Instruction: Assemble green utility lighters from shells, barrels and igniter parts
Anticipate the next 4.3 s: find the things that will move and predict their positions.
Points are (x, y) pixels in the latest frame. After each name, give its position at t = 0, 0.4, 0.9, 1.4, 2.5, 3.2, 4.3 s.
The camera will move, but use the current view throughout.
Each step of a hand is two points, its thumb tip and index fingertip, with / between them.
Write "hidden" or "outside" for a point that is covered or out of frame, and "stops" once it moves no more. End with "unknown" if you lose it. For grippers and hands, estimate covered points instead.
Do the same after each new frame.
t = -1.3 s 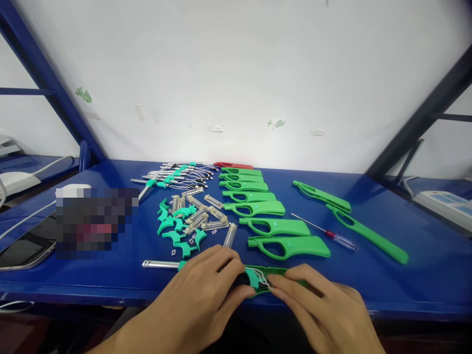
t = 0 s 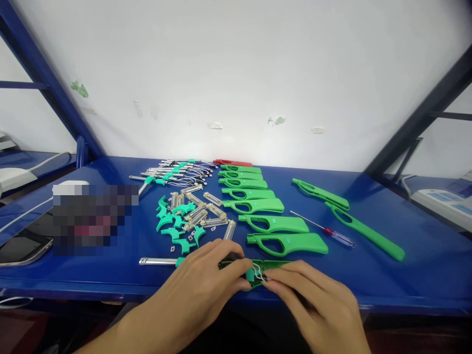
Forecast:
left hand: (244, 279)/(255, 273) (244, 276)/(257, 267) (247, 272)/(259, 263) (247, 271)/(255, 263) (242, 277)/(255, 269) stops
right hand: (274, 279)/(265, 279) (274, 277)/(264, 276) (277, 277)/(262, 271) (274, 276)/(263, 270) (272, 266)/(259, 268) (265, 263)/(262, 272) (270, 244)/(260, 251)

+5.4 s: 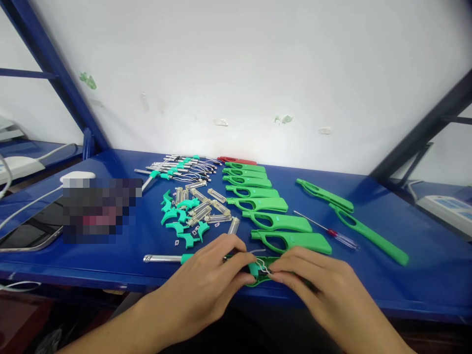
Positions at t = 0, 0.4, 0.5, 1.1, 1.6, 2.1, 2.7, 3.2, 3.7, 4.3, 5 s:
left hand: (249, 274)/(260, 262) (248, 274)/(260, 262) (248, 274)/(261, 263) (246, 273)/(262, 269) (249, 275)/(257, 276) (250, 273)/(261, 250) (252, 271)/(259, 251) (251, 270)/(259, 254) (250, 269)/(258, 264) (211, 221)/(221, 221) (207, 224)/(213, 232)
right hand: (276, 268)/(268, 278) (275, 269)/(268, 280) (275, 271)/(269, 283) (280, 280)/(268, 285) (276, 279)/(267, 281) (278, 271)/(268, 272) (271, 258)/(254, 256) (271, 258)/(253, 261) (276, 258)/(251, 258) (274, 253)/(255, 248) (229, 227)/(228, 218)

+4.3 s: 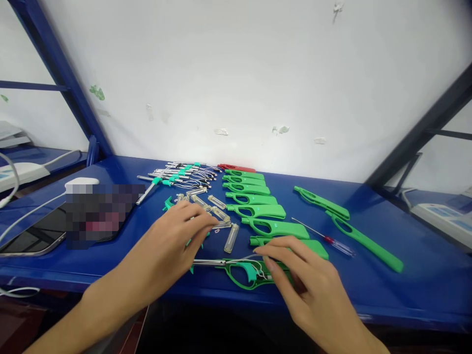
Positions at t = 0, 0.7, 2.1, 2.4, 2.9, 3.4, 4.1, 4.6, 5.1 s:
clear plastic fuel tank: (232, 238) (224, 232) (313, 233) (313, 233) (304, 232) (287, 231) (302, 230) (295, 243) (279, 238)
small metal clip: hidden hidden (208, 246) (209, 248) hidden hidden hidden hidden (266, 223)
left hand: (212, 226)/(222, 227) (208, 230)/(214, 238) (196, 236)/(210, 244) (197, 237)/(210, 247) (202, 236)/(212, 247) (263, 217)/(273, 227) (256, 195)/(263, 202) (257, 199)/(257, 208) (273, 211)/(269, 219)
right hand: (272, 258)/(254, 253) (229, 233)/(228, 224) (304, 221)/(292, 213) (305, 224)/(292, 211) (297, 228)/(290, 227) (281, 233)/(303, 234) (294, 220)/(273, 203) (278, 237)/(265, 218) (271, 245)/(271, 254)

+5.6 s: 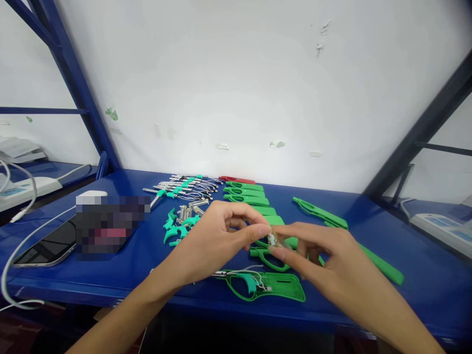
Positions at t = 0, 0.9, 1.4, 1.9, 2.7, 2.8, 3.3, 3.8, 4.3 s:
clear plastic fuel tank: (277, 243) (279, 247) (276, 247) (280, 253) (324, 241) (322, 240) (317, 243) (312, 245) (350, 227)
small metal clip: (268, 234) hidden hidden hidden (279, 229) (280, 232) (282, 241) (277, 251) (295, 231)
left hand: (275, 230)/(271, 238) (277, 233)/(265, 253) (270, 237)/(261, 259) (276, 237)/(265, 264) (272, 228)/(275, 231) (273, 230)/(275, 232) (272, 237)/(281, 240) (266, 236)/(269, 245) (264, 232)/(259, 234)
right hand: (271, 246)/(260, 235) (273, 248)/(260, 240) (281, 244)/(257, 239) (284, 248)/(269, 255) (284, 240)/(281, 231) (284, 239)/(281, 231) (290, 241)/(288, 248) (282, 248)/(286, 261) (291, 231)/(303, 238)

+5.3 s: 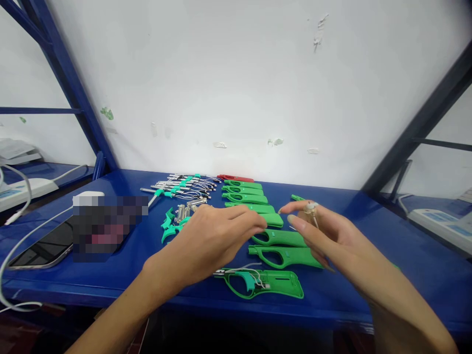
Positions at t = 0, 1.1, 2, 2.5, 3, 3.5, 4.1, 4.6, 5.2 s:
clear plastic fuel tank: (314, 218) (289, 270) (285, 271) (286, 272) (287, 272) (284, 275) (285, 278) stops
left hand: (258, 228)/(262, 230) (252, 266)/(258, 270) (246, 271)/(263, 273) (247, 269)/(264, 268) (256, 271)/(262, 272) (259, 270)/(260, 274) (260, 272)/(260, 274) stops
right hand: (288, 215)/(278, 212) (281, 269)/(276, 270) (277, 270)/(272, 267) (278, 272)/(272, 270) (278, 272)/(273, 270) (276, 276)/(271, 273) (275, 279)/(269, 274) (276, 278)/(269, 272) (275, 282)/(269, 275)

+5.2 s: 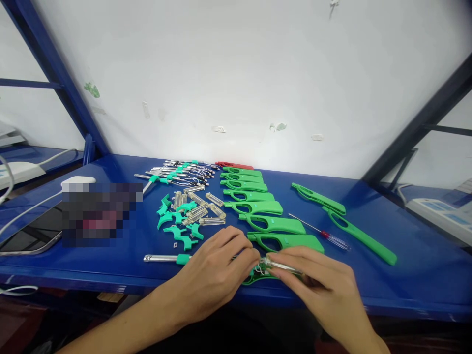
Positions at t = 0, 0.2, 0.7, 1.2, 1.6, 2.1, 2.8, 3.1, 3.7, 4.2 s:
right hand: (274, 268)/(268, 262) (274, 269)/(269, 262) (272, 270)/(268, 264) (277, 264)/(270, 257) (276, 267)/(269, 260) (277, 268)/(270, 262) (276, 269)/(270, 266) (279, 264)/(269, 259) (283, 264)/(268, 260) (282, 267)/(270, 260)

